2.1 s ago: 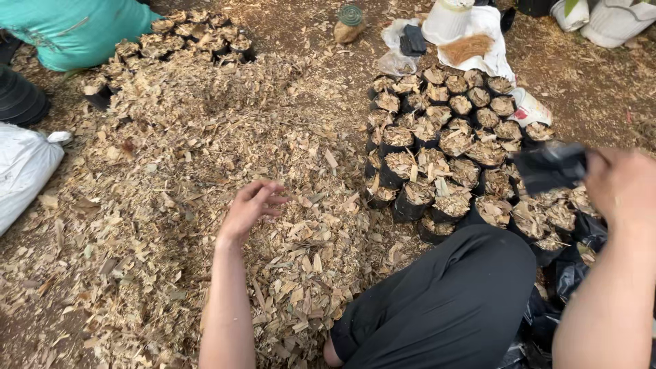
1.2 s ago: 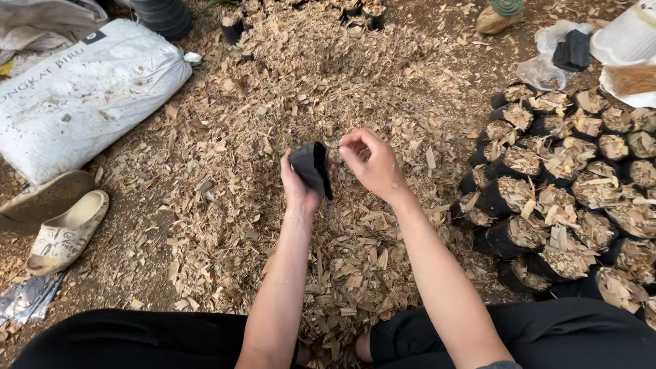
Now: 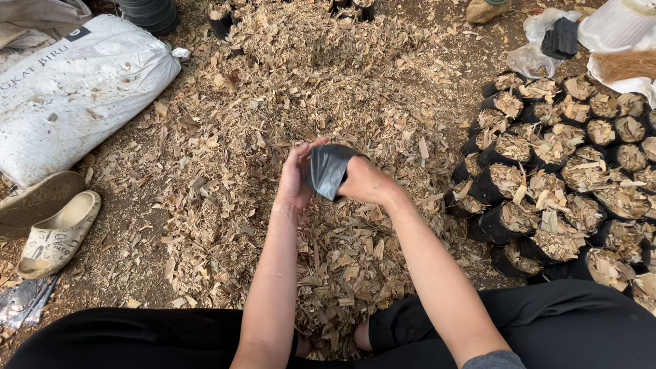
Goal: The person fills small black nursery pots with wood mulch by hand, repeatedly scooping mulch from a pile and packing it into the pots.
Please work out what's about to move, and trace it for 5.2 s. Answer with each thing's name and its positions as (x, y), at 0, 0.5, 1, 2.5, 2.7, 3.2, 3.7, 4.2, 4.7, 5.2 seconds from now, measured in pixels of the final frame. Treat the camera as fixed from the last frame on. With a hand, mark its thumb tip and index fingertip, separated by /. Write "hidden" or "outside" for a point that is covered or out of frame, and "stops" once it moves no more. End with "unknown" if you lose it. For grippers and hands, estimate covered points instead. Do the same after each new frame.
small black plastic nursery pot: (330, 170) (331, 170) (328, 165) (302, 152) (303, 155) (316, 160) (311, 167) (306, 156) (305, 154) (322, 162)
left hand: (303, 144)/(326, 141) (318, 143)/(333, 151) (311, 143)/(332, 150) (268, 144)/(292, 135) (271, 147)/(289, 142) (281, 148)/(306, 144) (282, 151)/(299, 149) (277, 152)/(284, 146) (267, 150)/(287, 148) (290, 155)/(314, 148)
right hand: (328, 186)/(326, 169) (329, 176)/(324, 167) (336, 180)/(329, 179) (334, 208)/(346, 181) (348, 196)/(342, 174) (358, 142)/(360, 123) (318, 174)/(311, 152) (353, 149)/(348, 147) (344, 213)/(332, 195) (341, 143)/(344, 121)

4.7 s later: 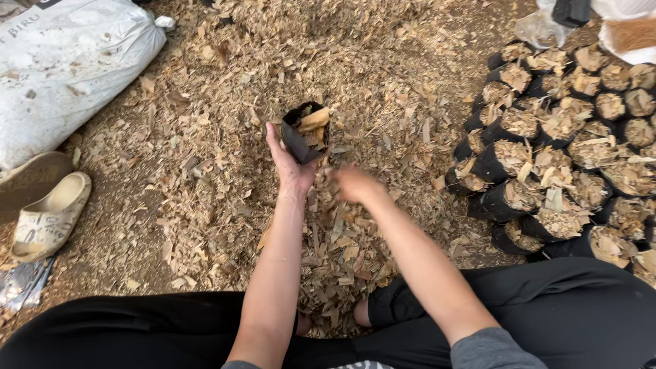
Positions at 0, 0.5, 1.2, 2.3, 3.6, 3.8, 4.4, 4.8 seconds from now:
small black plastic nursery pot: (305, 132) (324, 141) (326, 143) (309, 139) (301, 144) (305, 140) (313, 145) (313, 147)
left hand: (265, 127)/(286, 125) (290, 133)/(315, 126) (304, 130)/(329, 129) (270, 138)/(297, 133) (274, 137)/(301, 128) (271, 135)/(296, 126) (280, 139)/(302, 133) (282, 141)/(299, 141)
right hand: (346, 193)/(333, 175) (345, 120)/(348, 96) (328, 146)/(322, 143) (356, 145)/(352, 134) (355, 129)/(339, 116) (352, 177)/(362, 154) (335, 128)/(337, 119) (333, 128)/(330, 121)

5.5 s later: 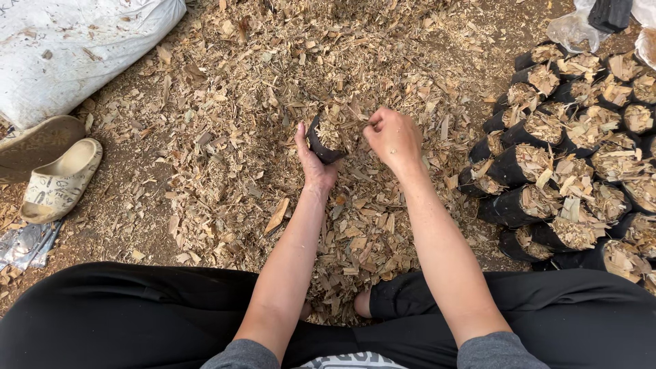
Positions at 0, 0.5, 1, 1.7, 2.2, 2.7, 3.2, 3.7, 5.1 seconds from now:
small black plastic nursery pot: (328, 136) (330, 140) (327, 135) (331, 135) (302, 124) (306, 126) (338, 138) (330, 143) (354, 156)
left hand: (299, 127)/(323, 121) (302, 128)/(327, 123) (299, 126)/(318, 122) (306, 126)/(330, 124) (271, 123)/(287, 114) (277, 122)/(291, 116) (313, 129)/(332, 129) (311, 126)/(332, 125) (353, 135)/(337, 141)
right hand: (370, 129)/(368, 128) (356, 141)/(351, 122) (374, 129)/(371, 115) (344, 135)/(342, 134) (342, 185)/(347, 158) (369, 180)/(358, 172) (354, 129)/(350, 105) (347, 134)/(341, 124) (364, 155)/(361, 150)

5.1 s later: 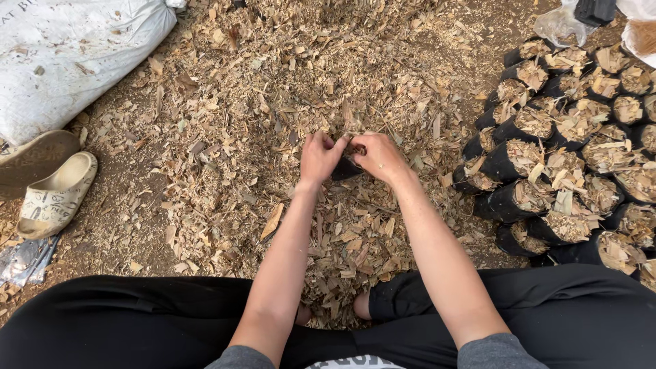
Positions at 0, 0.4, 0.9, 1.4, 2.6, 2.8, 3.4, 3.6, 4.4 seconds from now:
small black plastic nursery pot: (345, 162) (347, 162) (343, 169) (348, 167) (352, 168) (352, 169) (353, 168) (354, 169) outside
left hand: (343, 141)/(328, 148) (338, 154)/(329, 151) (330, 159)/(331, 162) (333, 158)/(327, 154) (341, 166)/(329, 165) (334, 155)/(328, 155) (339, 159)/(327, 157) (337, 163)/(333, 161) (351, 116)/(354, 124)
right hand: (355, 160)/(352, 156) (362, 142)/(367, 123) (346, 159)/(340, 157) (368, 152)/(363, 147) (394, 172)/(398, 182) (392, 154)/(400, 160) (369, 148)/(376, 152) (365, 162)/(375, 167) outside

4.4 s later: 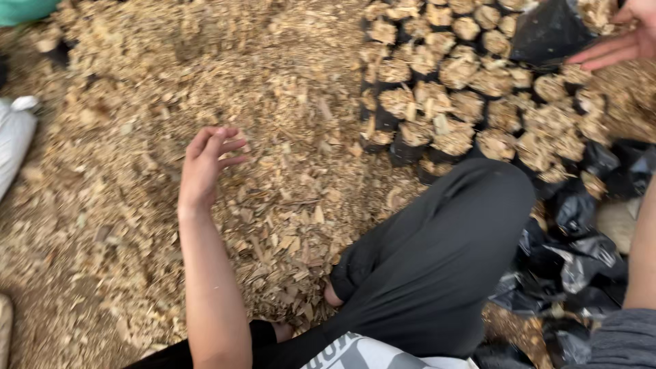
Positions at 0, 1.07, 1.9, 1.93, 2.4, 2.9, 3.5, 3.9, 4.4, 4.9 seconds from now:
small black plastic nursery pot: (559, 29) (595, 157) (594, 145) (594, 145) (594, 145) (594, 145) hidden hidden hidden hidden
small black plastic nursery pot: hidden outside outside outside outside (256, 94) (180, 138) (183, 148) (221, 150) (215, 147)
left hand: (219, 130)/(229, 136) (250, 142)/(259, 145) (251, 143)/(261, 143) (250, 143)/(260, 144) (260, 137)/(269, 136) (230, 117)/(284, 117) (152, 150)/(179, 127) (155, 145)/(180, 123) (193, 136)/(209, 123) (193, 142)/(213, 132)
right hand: (606, 23)/(583, 25) (584, 156)/(582, 169) outside outside outside (272, 99)/(258, 67) (200, 139)/(182, 137) (209, 143)/(203, 139) (240, 162)/(219, 147) (226, 154)/(217, 138)

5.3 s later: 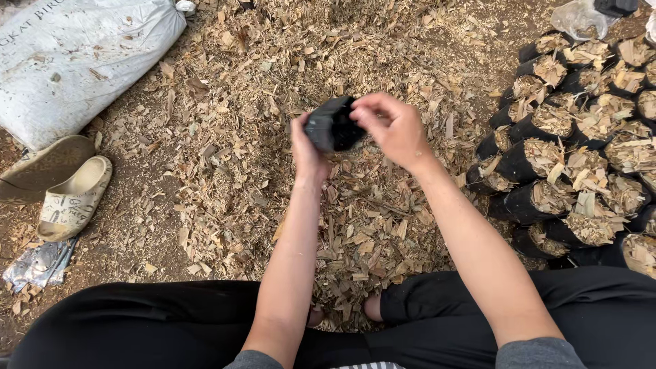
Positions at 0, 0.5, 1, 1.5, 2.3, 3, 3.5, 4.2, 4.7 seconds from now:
small black plastic nursery pot: (334, 124) (266, 106) (272, 107) (268, 115) (333, 132) (355, 139) (371, 138) (315, 127) (319, 132)
left hand: (302, 115)/(318, 111) (245, 116)/(257, 101) (249, 116)/(261, 102) (248, 123)/(261, 111) (303, 131)/(317, 120) (329, 134)/(344, 134) (340, 126)/(372, 125) (286, 126)/(308, 114) (288, 125)/(302, 114)
right hand: (358, 123)/(354, 117) (319, 154)/(334, 119) (356, 149)/(356, 115) (348, 152)/(346, 124) (388, 139)/(378, 119) (370, 159)/(362, 113) (366, 141)/(372, 116) (389, 117)/(382, 109) (364, 192)/(361, 166)

